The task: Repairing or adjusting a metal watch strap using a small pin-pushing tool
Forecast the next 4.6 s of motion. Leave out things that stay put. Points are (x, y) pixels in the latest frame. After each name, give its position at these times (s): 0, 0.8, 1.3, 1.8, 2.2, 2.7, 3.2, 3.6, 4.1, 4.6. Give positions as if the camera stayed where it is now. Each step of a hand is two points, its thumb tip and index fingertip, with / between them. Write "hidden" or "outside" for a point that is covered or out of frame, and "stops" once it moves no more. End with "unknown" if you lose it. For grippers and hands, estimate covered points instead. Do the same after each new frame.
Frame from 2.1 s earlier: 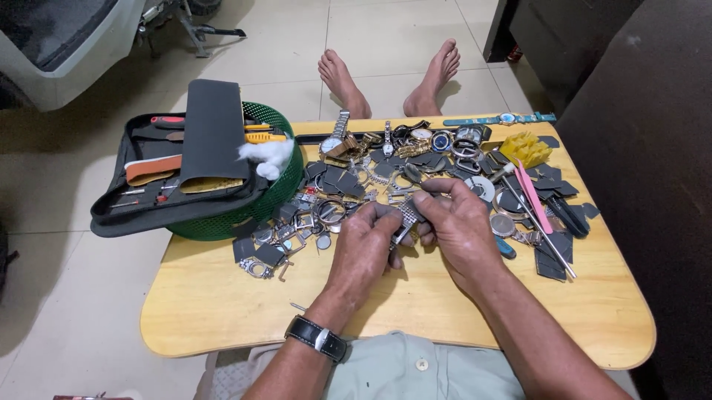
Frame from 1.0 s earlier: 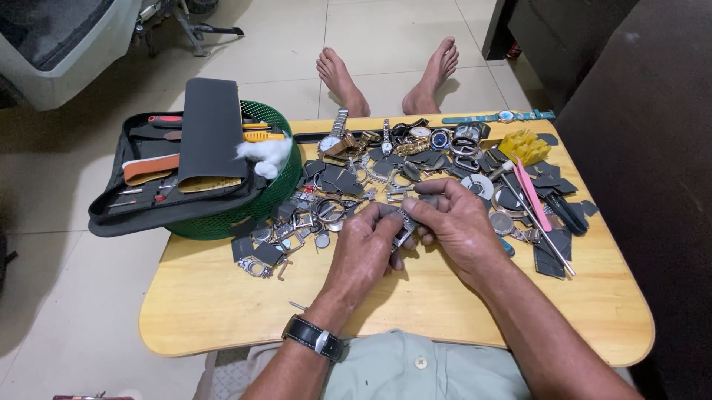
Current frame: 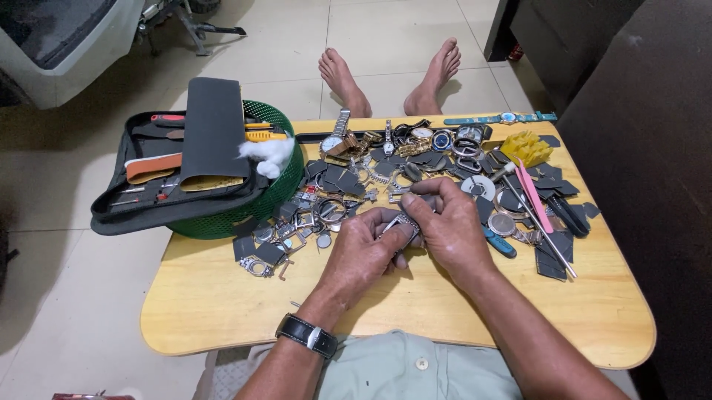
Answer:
small gray sandpaper piece: (425, 202) (427, 203) (414, 201) (428, 200) (425, 202) (422, 205) (406, 220) (407, 220) hidden hidden
left hand: (407, 232)/(410, 225) (404, 229)/(406, 222) (400, 223)/(401, 212) (401, 221)/(402, 221) (401, 231)/(407, 232) (392, 220)/(400, 229) (388, 216)/(399, 227) (388, 217)/(400, 227) (397, 228)/(412, 232) (395, 224)/(408, 229)
right hand: (407, 198)/(413, 189) (408, 201)/(420, 184) (420, 193)/(427, 185) (407, 195)/(418, 188) (408, 193)/(417, 188) (403, 205)/(410, 192) stops

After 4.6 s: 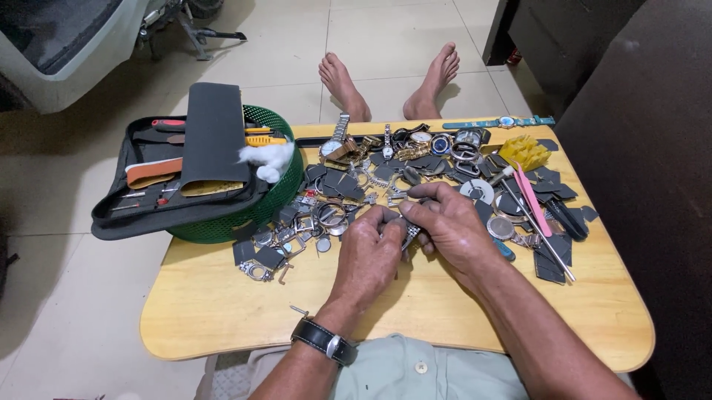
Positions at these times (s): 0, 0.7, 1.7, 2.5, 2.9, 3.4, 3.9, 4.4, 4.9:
small gray sandpaper piece: hidden hidden (413, 216) hidden hidden hidden hidden hidden (398, 216)

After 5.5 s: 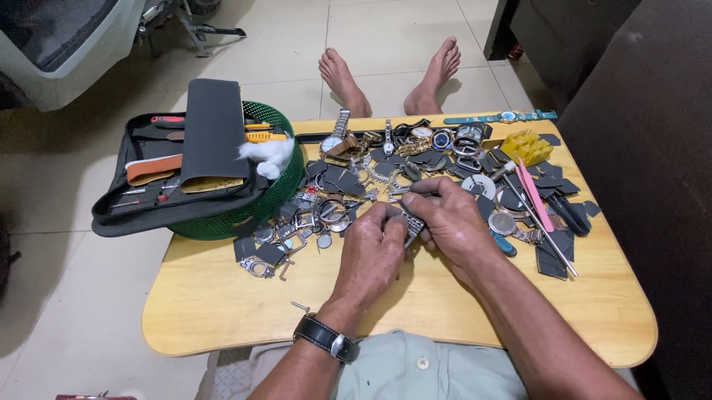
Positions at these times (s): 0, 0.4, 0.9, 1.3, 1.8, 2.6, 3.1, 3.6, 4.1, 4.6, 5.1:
silver metal link watch strap: (412, 227) (408, 224) (401, 224) (414, 231) (406, 229) (404, 227) (396, 228) (402, 232) stops
small gray sandpaper piece: (402, 214) (405, 216) (408, 219) (401, 211) (404, 214) (408, 219) (409, 224) (424, 204) hidden hidden hidden
left hand: (394, 223)/(409, 229) (390, 219)/(403, 226) (384, 215)/(399, 222) (394, 222)/(411, 230) (390, 220)/(405, 228) (387, 219)/(402, 227) (405, 235)/(406, 222) (414, 237)/(412, 227) (408, 229)/(407, 224) (407, 219)/(408, 226) (413, 233)/(414, 239)

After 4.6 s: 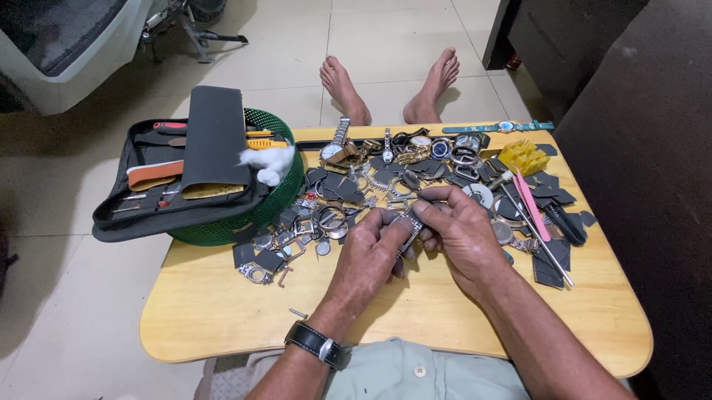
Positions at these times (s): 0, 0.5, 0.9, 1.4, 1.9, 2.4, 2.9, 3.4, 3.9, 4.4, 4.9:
small gray sandpaper piece: hidden hidden hidden (424, 210) (409, 232) (412, 219) (408, 231) (407, 234) (416, 222) (424, 210) (427, 209)
left hand: (407, 225)/(408, 231) (413, 238)/(414, 244) (409, 234)/(416, 246) (387, 217)/(404, 232) (391, 215)/(404, 227) (383, 210)/(399, 224) (385, 210)/(400, 225) (385, 211)/(401, 226) (393, 217)/(408, 227) (405, 237)/(415, 243) (409, 237)/(419, 242)
right hand: (417, 205)/(421, 196) (402, 211)/(408, 199) (407, 208)/(413, 200) (401, 208)/(411, 198) (402, 211)/(413, 197) (392, 222)/(400, 206) (399, 210)/(402, 207) (397, 215)/(404, 202) (409, 202)/(418, 199) (397, 206)/(411, 200) (405, 201)/(416, 196)

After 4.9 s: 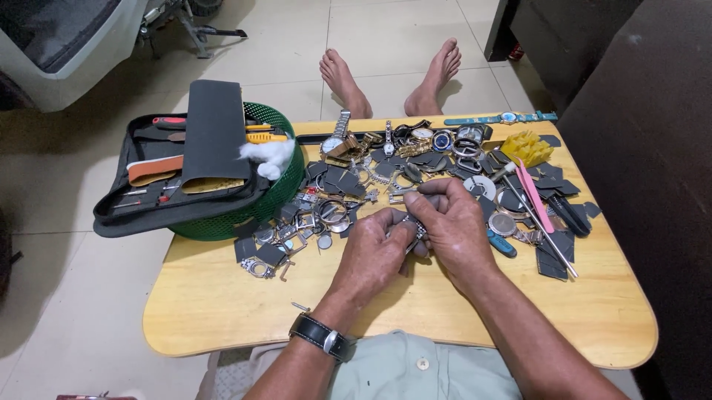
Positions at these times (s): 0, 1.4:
left hand: (411, 231)/(420, 236) (398, 216)/(409, 225)

